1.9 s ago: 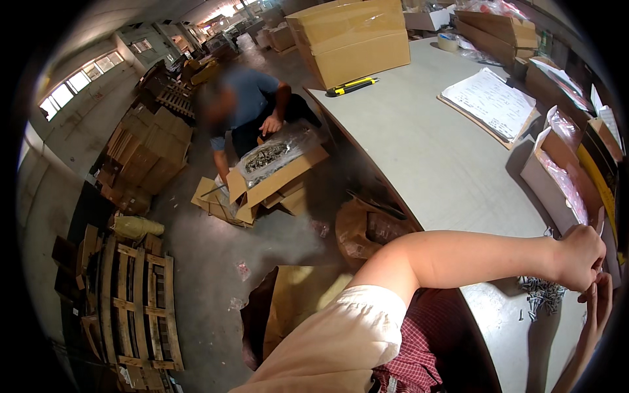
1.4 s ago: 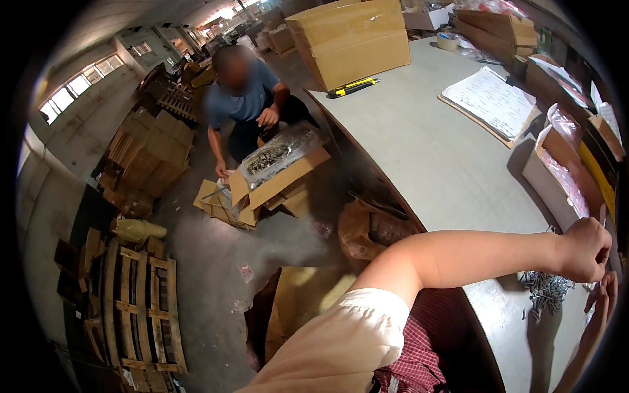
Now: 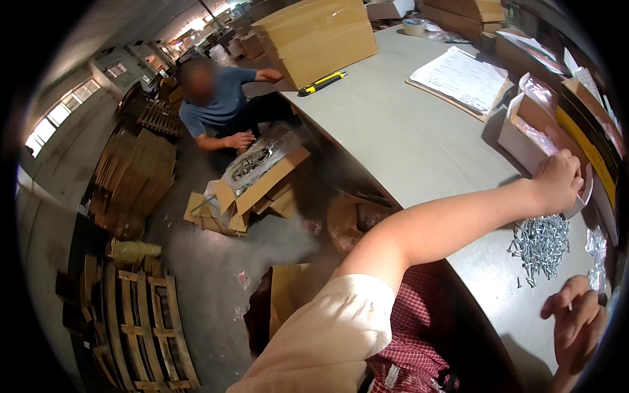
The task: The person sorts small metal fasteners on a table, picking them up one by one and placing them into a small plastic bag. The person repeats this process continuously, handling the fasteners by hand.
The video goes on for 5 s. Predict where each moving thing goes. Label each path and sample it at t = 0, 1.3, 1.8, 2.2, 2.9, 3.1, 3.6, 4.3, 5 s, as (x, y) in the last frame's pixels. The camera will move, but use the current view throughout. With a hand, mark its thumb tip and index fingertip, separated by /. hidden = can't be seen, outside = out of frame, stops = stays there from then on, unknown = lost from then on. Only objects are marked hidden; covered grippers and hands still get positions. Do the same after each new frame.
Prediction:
small clear zip bag with screws: hidden (540, 378) (534, 231) (549, 250) hidden hidden hidden hidden hidden
left hand: (577, 181)/(571, 181) (572, 178)/(566, 171) (576, 175)/(571, 144) (572, 170)/(572, 153) (571, 175)/(575, 159) (559, 149)/(558, 141) (563, 160)/(560, 146) (562, 141)/(556, 128) (572, 158)/(571, 161)
right hand: (586, 301)/(573, 320) (557, 301)/(511, 370) (545, 230)/(522, 244) (550, 267)/(540, 236) (588, 249)/(585, 235) (580, 178)/(579, 159) (579, 172)/(580, 169) (585, 154)/(578, 148) (580, 170)/(574, 149)

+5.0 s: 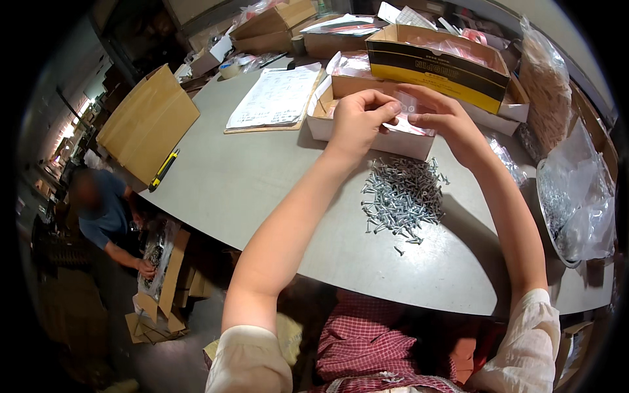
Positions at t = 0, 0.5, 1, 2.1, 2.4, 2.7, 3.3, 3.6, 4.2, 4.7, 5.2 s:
small clear zip bag: (404, 105) (414, 95) (414, 111) (427, 106) (430, 108) (432, 109) (431, 121) (437, 117) (435, 113) (413, 111) (418, 124)
left hand: (396, 104)/(398, 107) (368, 89)/(356, 89) (410, 115)/(403, 101) (430, 127)/(415, 133) (430, 127)/(428, 144) (428, 131)/(425, 142) (431, 128)/(427, 108) (428, 133)/(425, 112) (418, 152)/(420, 148) (407, 122)/(401, 116) (418, 129)/(416, 118)
right hand: (411, 108)/(399, 93) (421, 103)/(422, 92) (424, 120)/(424, 111) (428, 135)/(427, 132) (434, 134)/(442, 140) (440, 126)/(446, 137) (438, 115)/(445, 122) (444, 112)/(453, 123) (441, 135)/(449, 133) (439, 218)/(435, 174) (449, 190)/(448, 180)

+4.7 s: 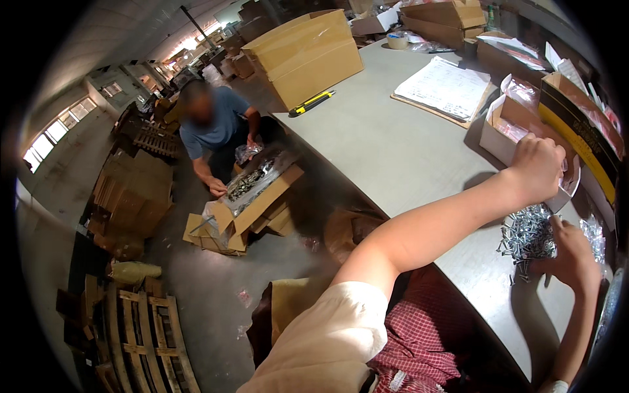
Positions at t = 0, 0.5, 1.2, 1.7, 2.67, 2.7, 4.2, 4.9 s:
small clear zip bag: (564, 165) (565, 179) (568, 227) (566, 232) (563, 240) (563, 241) hidden hidden
small clear zip bag: hidden hidden hidden hidden hidden hidden (539, 125) (568, 211)
few small silver screws: hidden (561, 243) (583, 228) (563, 236) (558, 247) (559, 247) hidden hidden
left hand: (557, 172)/(554, 165) (564, 183)/(564, 172) (563, 238)/(568, 226) (562, 242)/(568, 231) (569, 226)/(565, 228) (569, 226)/(565, 228) (534, 125)/(529, 116) (567, 209)/(565, 207)
right hand: (541, 271)/(555, 230) (561, 250)/(563, 241) (589, 229)/(582, 223) (584, 242)/(585, 208) (571, 233)/(568, 235) (572, 233)/(569, 236) (589, 201)/(589, 190) (569, 225)/(571, 207)

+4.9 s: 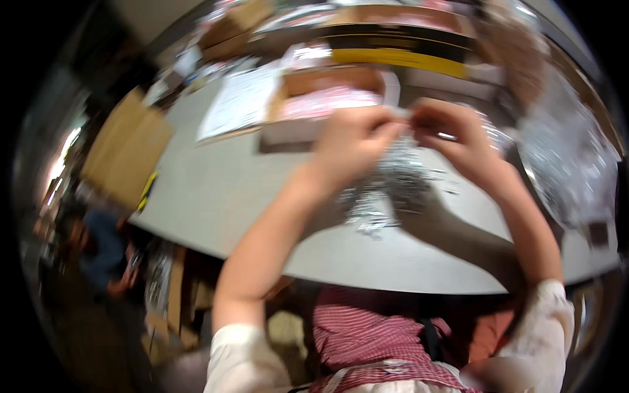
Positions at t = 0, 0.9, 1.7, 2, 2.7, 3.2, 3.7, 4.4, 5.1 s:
small clear zip bag: (406, 130) (446, 133) (434, 125) (424, 130) (400, 142) (399, 147) (401, 151) (401, 149) (413, 155)
few small silver screws: hidden hidden hidden hidden (413, 144) (447, 152) (448, 169) (440, 177) (426, 149)
left hand: (402, 129)/(401, 127) (431, 144)/(424, 150) (425, 140)/(418, 123) (429, 144)/(426, 132) (409, 145)/(405, 127) (412, 153)/(406, 138) (418, 160)/(415, 142) (419, 158)/(416, 140) (426, 172)/(430, 138)
right hand: (417, 140)/(409, 122) (442, 141)/(443, 140) (439, 123)/(446, 134) (438, 131)/(444, 137) (434, 149)/(416, 133) (453, 161)/(457, 153) (455, 171)/(456, 163) (453, 188)/(450, 179) (436, 155)/(430, 139)

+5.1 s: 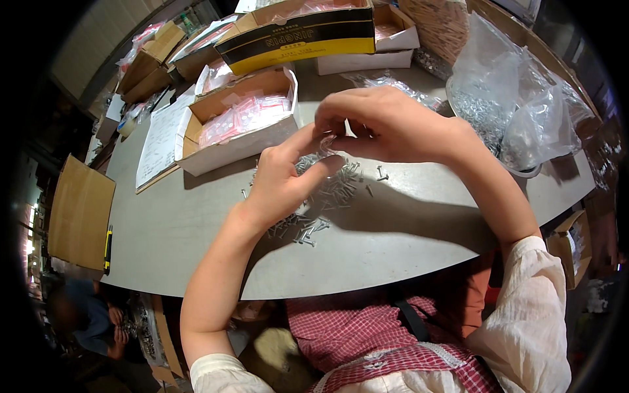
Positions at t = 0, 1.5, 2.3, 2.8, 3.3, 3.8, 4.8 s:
small clear zip bag: hidden hidden hidden hidden (331, 126) (307, 141) (320, 139)
few small silver screws: (329, 140) (320, 161) hidden hidden hidden hidden hidden
left hand: (338, 163)/(335, 126) (313, 136)/(310, 142) (244, 130)/(237, 123) (227, 106)/(234, 94) (324, 120)/(319, 107) (314, 132)/(313, 126) (319, 149)/(310, 150)
right hand: (342, 143)/(329, 128) (323, 139)/(340, 151) (336, 122)/(335, 123) (339, 120)/(330, 104) (327, 146)/(316, 113) (322, 131)/(321, 135) (333, 136)/(352, 137)

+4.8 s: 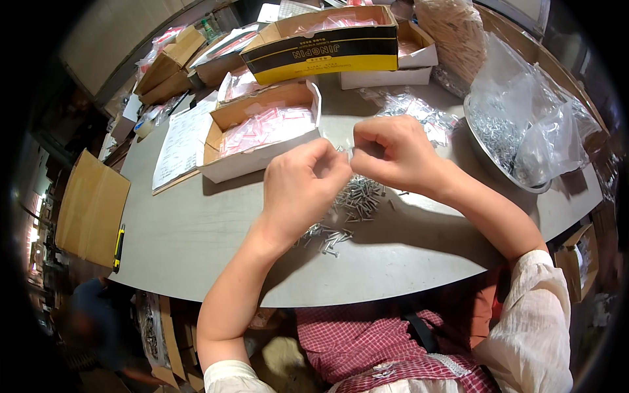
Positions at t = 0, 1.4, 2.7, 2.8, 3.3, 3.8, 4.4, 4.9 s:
small clear zip bag: (345, 153) (344, 169) (349, 163) (355, 162) (353, 166) (349, 178) hidden hidden
small clear zip bag: hidden hidden hidden hidden hidden hidden (248, 136) (260, 120)
few small silver screws: hidden (385, 158) (352, 154) (355, 170) (352, 179) (349, 188) hidden hidden
left hand: (344, 163)/(334, 164) (358, 174)/(351, 154) (354, 160)/(354, 136) (348, 154)/(353, 137) (345, 154)/(347, 162) (342, 162)/(341, 166) (249, 148)/(237, 147) (249, 112)/(257, 118)
right hand: (359, 151)/(376, 153) (392, 175)/(393, 163) (370, 160)/(359, 149) (370, 157)/(363, 147) (359, 157)/(360, 148) (347, 164)/(353, 171) (350, 116)/(346, 130) (348, 126)/(339, 114)

